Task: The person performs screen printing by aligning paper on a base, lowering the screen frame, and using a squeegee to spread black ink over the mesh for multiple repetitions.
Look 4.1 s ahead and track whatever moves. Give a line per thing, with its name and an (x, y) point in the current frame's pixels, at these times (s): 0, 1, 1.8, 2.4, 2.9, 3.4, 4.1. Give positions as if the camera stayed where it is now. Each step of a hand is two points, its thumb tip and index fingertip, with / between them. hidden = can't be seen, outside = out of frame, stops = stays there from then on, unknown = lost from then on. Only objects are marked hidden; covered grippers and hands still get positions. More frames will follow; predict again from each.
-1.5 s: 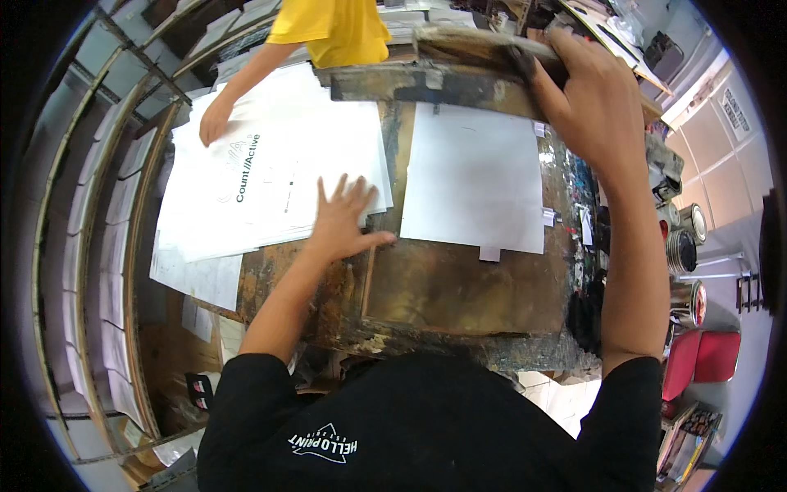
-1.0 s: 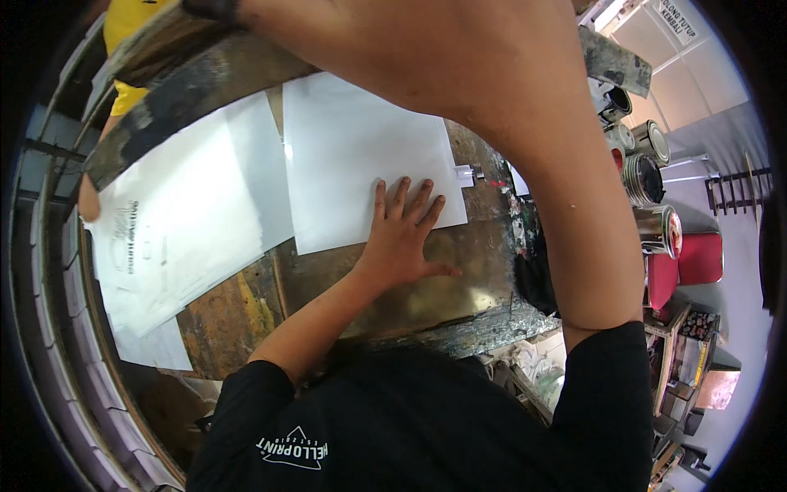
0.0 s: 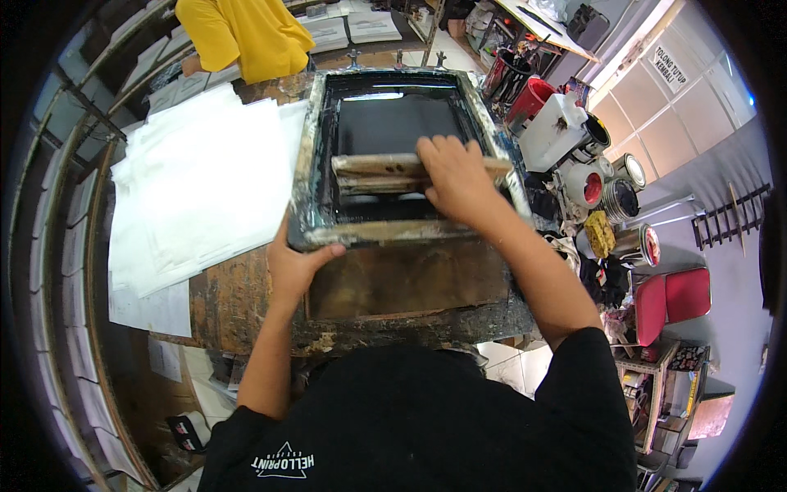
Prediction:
ink-stained screen printing frame: (403, 141) (400, 168) (415, 87) (409, 47) (375, 78) (399, 68) (423, 51)
wooden squeegee: (418, 171) (395, 102) (424, 43) (416, 39) (410, 36) (417, 32) (337, 12)
white sheet: hidden hidden (410, 150) (404, 146) (247, 185) (234, 167) (234, 167)
white sheet: hidden hidden hidden hidden hidden (360, 158) (402, 159)
left hand: (344, 244)/(303, 207) (342, 290)/(296, 240) (288, 117)/(279, 117) (326, 107)/(321, 111) (169, 236)/(170, 245) (413, 258)/(396, 197) (460, 266)/(456, 207)
right hand: (431, 185)/(426, 156) (402, 110)/(394, 92) (389, 29)/(449, 52) outside/(449, 20) (414, 36)/(441, 24) (396, 18)/(443, 40) outside/(450, 28)

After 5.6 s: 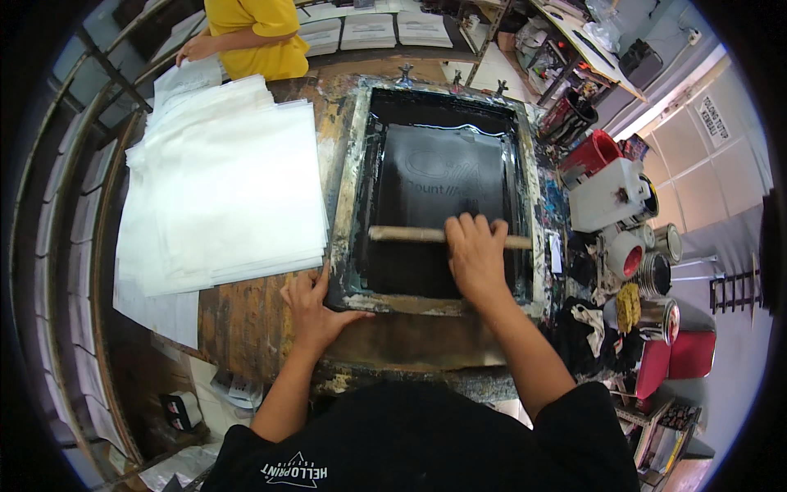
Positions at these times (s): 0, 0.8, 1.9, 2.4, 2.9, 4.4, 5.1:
ink-stained screen printing frame: (440, 191) (453, 164) (432, 136) (439, 109) (498, 128) (443, 196) (441, 196)
wooden squeegee: (450, 237) (499, 158) (503, 96) (513, 74) (446, 56) (450, 275) (451, 132)
white sheet: hidden (470, 252) (257, 199) (195, 204) stops
white sheet: hidden hidden hidden (252, 253) (474, 212) hidden hidden
left hand: (371, 318)/(328, 262) (299, 167)/(291, 148) (175, 245)/(176, 251) (376, 283)/(353, 217) (494, 330)/(494, 261) (362, 314)/(324, 260) (357, 322)/(319, 265)
right hand: (458, 246)/(453, 231) (486, 173)/(526, 147) (518, 113)/(544, 81) (515, 92)/(542, 67) (505, 37)/(557, 98) (461, 279)/(454, 263) (455, 150)/(452, 120)

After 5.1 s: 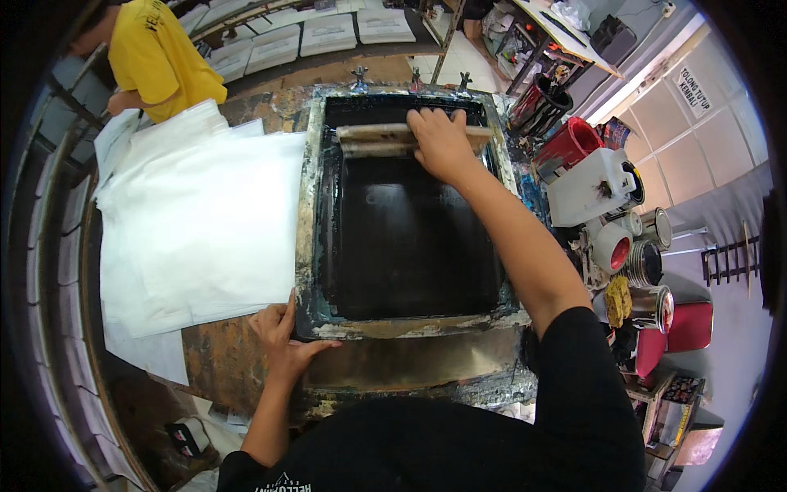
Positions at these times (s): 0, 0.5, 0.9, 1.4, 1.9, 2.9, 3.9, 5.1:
ink-stained screen printing frame: (408, 207) (421, 203) (421, 129) (392, 107) (387, 140) (436, 142) (406, 186) (402, 209)
wooden squeegee: (413, 137) (447, 279) (452, 63) (462, 74) (470, 84) (474, 83) (464, 131) (417, 183)
white sheet: hidden hidden (421, 245) (408, 224) (213, 247) (196, 321) (196, 321) hidden
white sheet: hidden hidden hidden hidden hidden (356, 212) (407, 253) (407, 253)
left hand: (336, 345)/(291, 293) (305, 303)/(249, 251) (334, 153)/(332, 144) (327, 136)/(322, 137) (153, 281)/(154, 287) (410, 308)/(388, 246) (326, 254)/(271, 196) (345, 343)/(299, 290)
right hand: (419, 155)/(412, 123) (442, 284)/(464, 258) (450, 39)/(507, 63) outside/(520, 62) (466, 81)/(501, 46) (437, 31)/(507, 91) (444, 158)/(481, 120) (425, 189)/(419, 171)

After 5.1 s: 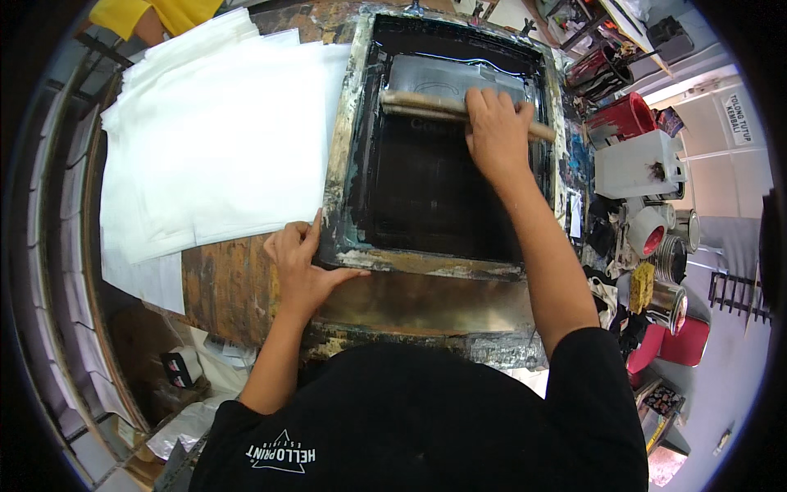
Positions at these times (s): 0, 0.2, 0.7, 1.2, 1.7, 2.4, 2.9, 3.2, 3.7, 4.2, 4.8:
ink-stained screen printing frame: (449, 138) (454, 138) (462, 141) (494, 109) (504, 24) (487, 50) (533, 69) (577, 64) (588, 83) (462, 142) (449, 138)
wooden squeegee: (467, 114) (464, 177) (466, 241) (565, 50) (568, 31) (569, 13) (594, 25) outside (491, 144) (481, 191) (467, 120)
white sheet: (461, 181) (461, 181) (461, 181) (461, 181) (447, 146) (230, 157) (197, 181) (197, 181) (197, 181) (197, 181) hidden
white sheet: hidden hidden hidden hidden hidden hidden (420, 177) (480, 165) (485, 170) hidden hidden
left hand: (364, 276)/(320, 211) (365, 272)/(321, 213) (365, 260)/(318, 202) (278, 96)/(266, 83) (401, 56)/(394, 48) (149, 227)/(149, 233) (432, 269)/(427, 191) (499, 286)/(498, 209) (498, 282)/(501, 208) (367, 263)/(322, 197) (363, 279)/(317, 211)
right hand: (474, 123)/(472, 102) (476, 185)/(468, 172) (455, 260)/(468, 234) (572, 56)/(606, 30) unknown

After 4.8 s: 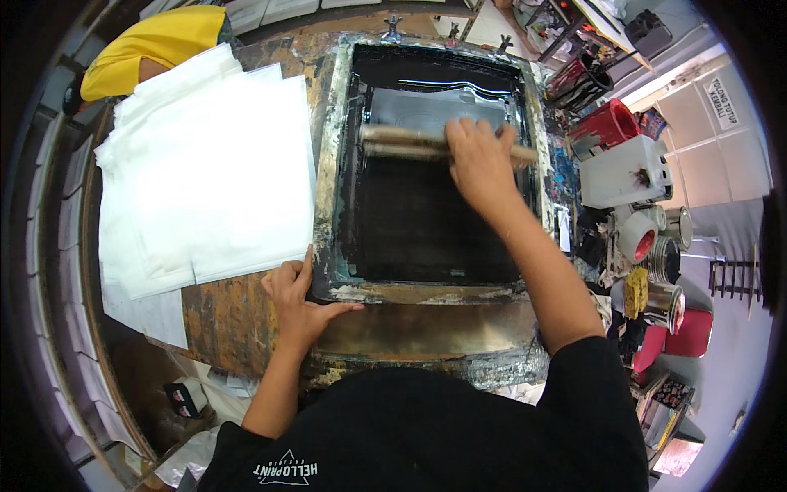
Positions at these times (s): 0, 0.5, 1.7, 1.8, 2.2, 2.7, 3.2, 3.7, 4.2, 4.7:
ink-stained screen printing frame: (433, 166) (437, 170) (470, 95) (480, 71) (480, 80) (436, 79) (467, 106) (532, 85) (495, 87) (436, 164)
wooden squeegee: (449, 146) (453, 90) hidden hidden hidden (549, 40) (551, 63) outside (559, 39) (462, 157)
white sheet: hidden hidden (436, 179) (438, 177) (400, 185) (179, 208) (101, 181) stops
white sheet: hidden hidden hidden hidden hidden hidden (387, 182) (439, 177) (443, 183) hidden
left hand: (358, 310)/(309, 247) (360, 308)/(307, 243) (375, 94)/(370, 84) (379, 94)/(374, 86) (285, 123)/(281, 126) (137, 254)/(136, 263) (430, 296)/(416, 217) (502, 314)/(501, 239) (504, 288)/(495, 212) (364, 301)/(308, 243)
right hand: (460, 158)/(453, 132) (464, 112)/(457, 77) unknown

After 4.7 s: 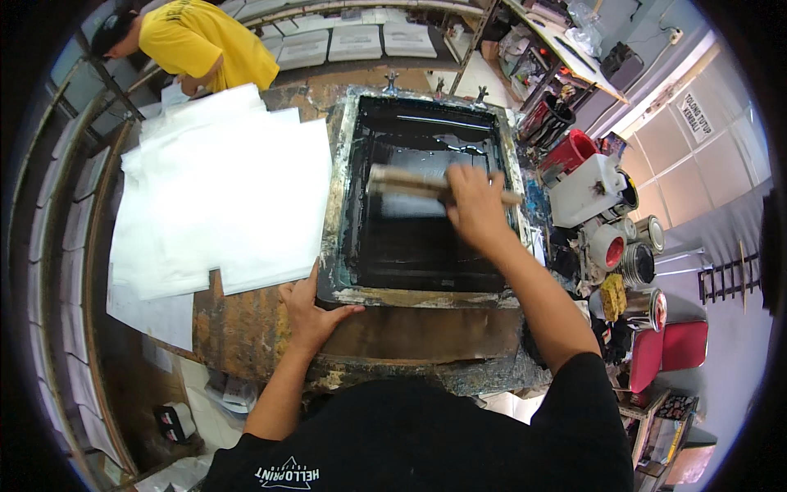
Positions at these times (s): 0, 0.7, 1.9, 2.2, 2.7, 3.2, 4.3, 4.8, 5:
ink-stained screen printing frame: (424, 194) (423, 200) (457, 175) (462, 109) (471, 121) (425, 128) (470, 131) (487, 128) (471, 120)
wooden squeegee: (445, 188) (435, 142) (479, 133) (460, 110) (420, 70) (476, 88) (429, 78) (414, 70) hidden
white sheet: hidden hidden (466, 221) (449, 195) (453, 200) (264, 216) (223, 138) stops
left hand: (363, 311)/(316, 259) (357, 321)/(319, 268) (298, 164)/(290, 150) (374, 122)/(369, 112) (372, 133)/(365, 131) (171, 265)/(171, 270) (460, 307)/(452, 242) (478, 318)/(479, 251) (475, 288)/(462, 220)
right hand: (452, 205)/(450, 178) (441, 152)/(436, 132) (466, 132)/(502, 120) (463, 54)/(519, 84) (476, 62)/(519, 93) (477, 97)/(500, 68) (478, 75)/(515, 114) (479, 75)/(522, 107) (478, 56)/(512, 92)

